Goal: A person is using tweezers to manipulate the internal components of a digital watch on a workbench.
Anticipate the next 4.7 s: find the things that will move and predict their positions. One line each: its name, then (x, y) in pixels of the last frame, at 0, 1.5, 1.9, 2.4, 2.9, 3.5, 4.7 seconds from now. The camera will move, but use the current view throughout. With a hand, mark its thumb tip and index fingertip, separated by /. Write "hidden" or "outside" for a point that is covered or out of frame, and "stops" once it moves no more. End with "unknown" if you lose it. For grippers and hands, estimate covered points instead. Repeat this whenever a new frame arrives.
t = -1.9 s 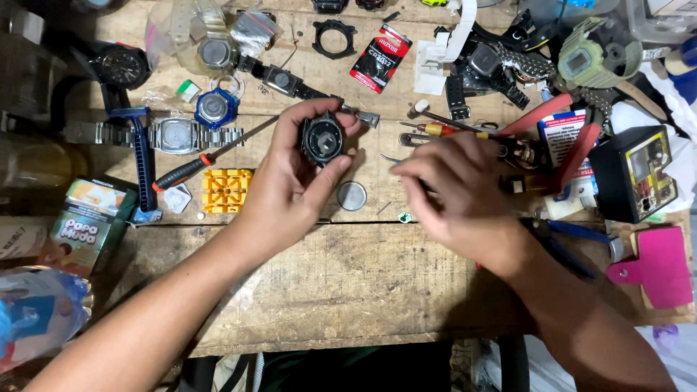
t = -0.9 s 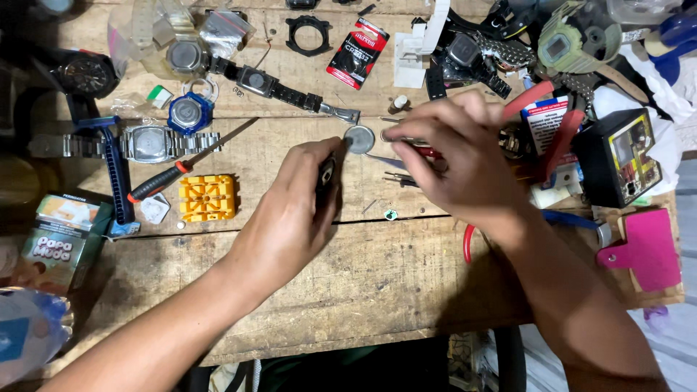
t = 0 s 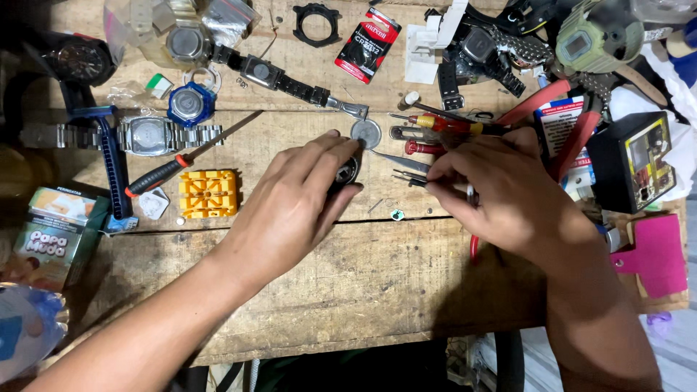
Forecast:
black round watch case: (345, 172) (359, 188) stops
small black precision screwdriver: (425, 183) (401, 171) (399, 170) (395, 172) (394, 171) (392, 170) (389, 175)
left hand: (359, 192)/(355, 144) (364, 223)/(346, 207) (365, 220)/(354, 195) (364, 222)/(355, 176) (365, 223)/(356, 178) (365, 222)/(359, 183) (360, 220)/(358, 185)
right hand: (434, 192)/(440, 181) (397, 175)/(401, 149) (387, 174)/(389, 155) (385, 175)/(390, 158) (382, 175)/(397, 157) (377, 174)/(400, 161) (393, 180)/(390, 162)

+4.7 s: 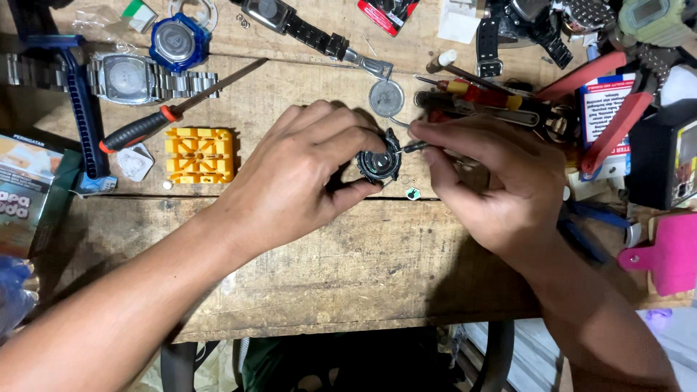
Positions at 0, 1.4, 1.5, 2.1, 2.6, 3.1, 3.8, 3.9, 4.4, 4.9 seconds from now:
black round watch case: (379, 160) (380, 153) (379, 152) (381, 150) stops
small black precision screwdriver: (423, 145) (430, 141) (429, 141) (424, 147) (421, 152) (422, 152) (423, 162) (425, 159) (433, 141) (430, 144)
left hand: (377, 194)/(380, 154) (379, 181)/(382, 131) (374, 177)/(384, 134) (363, 170)/(381, 152) (365, 170)/(386, 149) (363, 169)/(387, 151) (355, 157)/(390, 145) (350, 156)/(391, 149) (400, 196)/(382, 121) (370, 171)/(385, 127)
right hand: (422, 150)/(425, 129) (431, 148)/(443, 124) (426, 148)/(440, 124) (415, 150)/(431, 130) (413, 157)/(427, 142) (410, 161)/(423, 143) (407, 167)/(417, 150) (415, 164)/(420, 141) (440, 146)/(448, 131) (429, 147)/(438, 132)

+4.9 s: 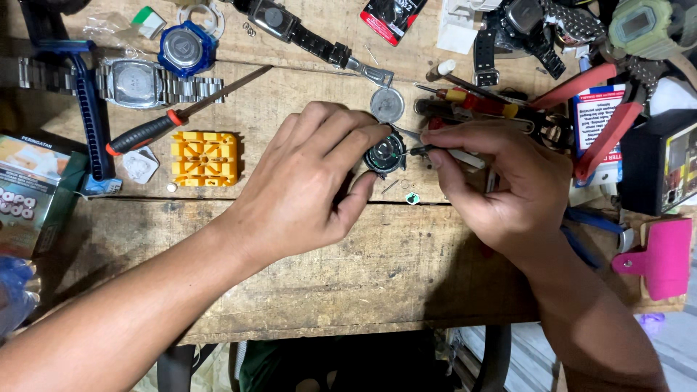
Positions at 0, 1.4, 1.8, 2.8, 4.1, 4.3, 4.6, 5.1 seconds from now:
left hand: (370, 175)/(385, 133) (387, 181)/(387, 136) (386, 181)/(389, 136) (370, 169)/(390, 137) (381, 175)/(392, 150) stops
right hand: (428, 152)/(437, 137) (421, 158)/(430, 140) (418, 162)/(421, 144) (414, 163)/(421, 148) (429, 160)/(434, 138) (426, 158)/(431, 138) (423, 160)/(432, 140) (419, 164)/(431, 141)

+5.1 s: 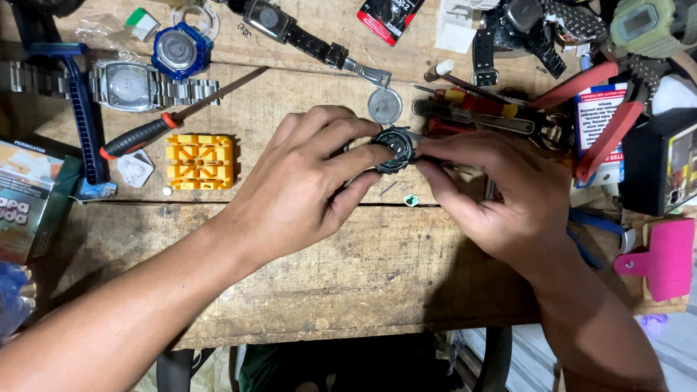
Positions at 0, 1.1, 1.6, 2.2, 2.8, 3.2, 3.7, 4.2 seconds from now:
small black precision screwdriver: (433, 159) (433, 165) (429, 164) (433, 166) (434, 175) (435, 175) (438, 153) (437, 154)
left hand: (377, 177)/(391, 154) (380, 176)/(394, 157) (377, 174)/(392, 154) (378, 174)/(392, 154) (378, 172)/(392, 152) (377, 169)/(391, 141) (372, 158)/(377, 135) (380, 169)/(380, 134)
right hand: (416, 167)/(428, 144) (422, 176)/(444, 146) (420, 166)/(431, 155) (420, 165)/(425, 153) (410, 177)/(420, 158) (409, 185)/(419, 156) (438, 158)/(445, 140) (433, 157)/(439, 143)

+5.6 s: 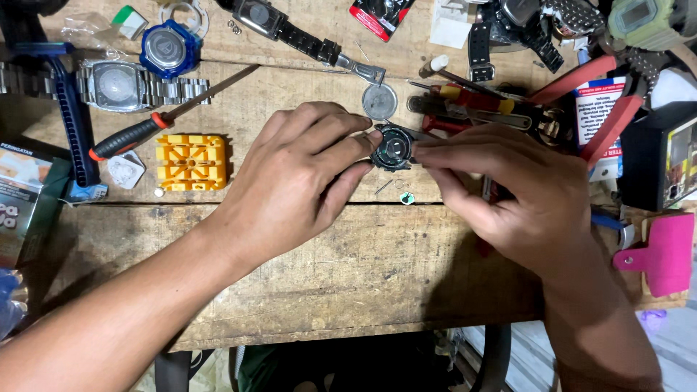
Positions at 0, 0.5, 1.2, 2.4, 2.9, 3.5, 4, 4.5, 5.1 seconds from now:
small black precision screwdriver: (428, 164) (432, 162) (436, 166) (443, 163) (439, 168) (430, 156) (443, 158) (440, 169) (453, 170)
right hand: (418, 167)/(422, 156) (425, 155)/(423, 148) (420, 167)/(422, 150) (408, 170)/(442, 155) (413, 166)/(422, 155) (411, 189)/(422, 164) (399, 164)/(421, 155) (417, 167)/(416, 154) (410, 174)/(428, 155)

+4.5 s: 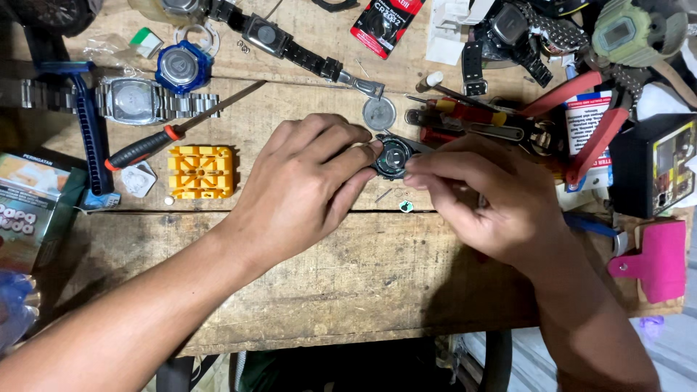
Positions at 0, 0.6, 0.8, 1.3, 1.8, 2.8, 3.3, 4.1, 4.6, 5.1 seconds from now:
small black precision screwdriver: (436, 179) (450, 180) (448, 179) (450, 170) (449, 149) (451, 164) (449, 169) (445, 163) stops
left hand: (373, 173)/(377, 155) (375, 173)/(379, 155) (375, 172)/(379, 153) (373, 172)/(378, 153) (373, 174)/(378, 156) (374, 174)/(380, 153) (372, 173)/(382, 149) (393, 192)/(388, 130) (391, 193)/(387, 137) (378, 182)/(386, 137)
right hand: (414, 177)/(413, 164) (408, 184)/(424, 165) (407, 186)/(421, 165) (414, 180)/(424, 147) (460, 154)/(430, 138) (419, 171)/(422, 145) (413, 181)/(424, 157) (444, 150)/(460, 142) (436, 156)/(453, 141) (432, 160)/(445, 141)

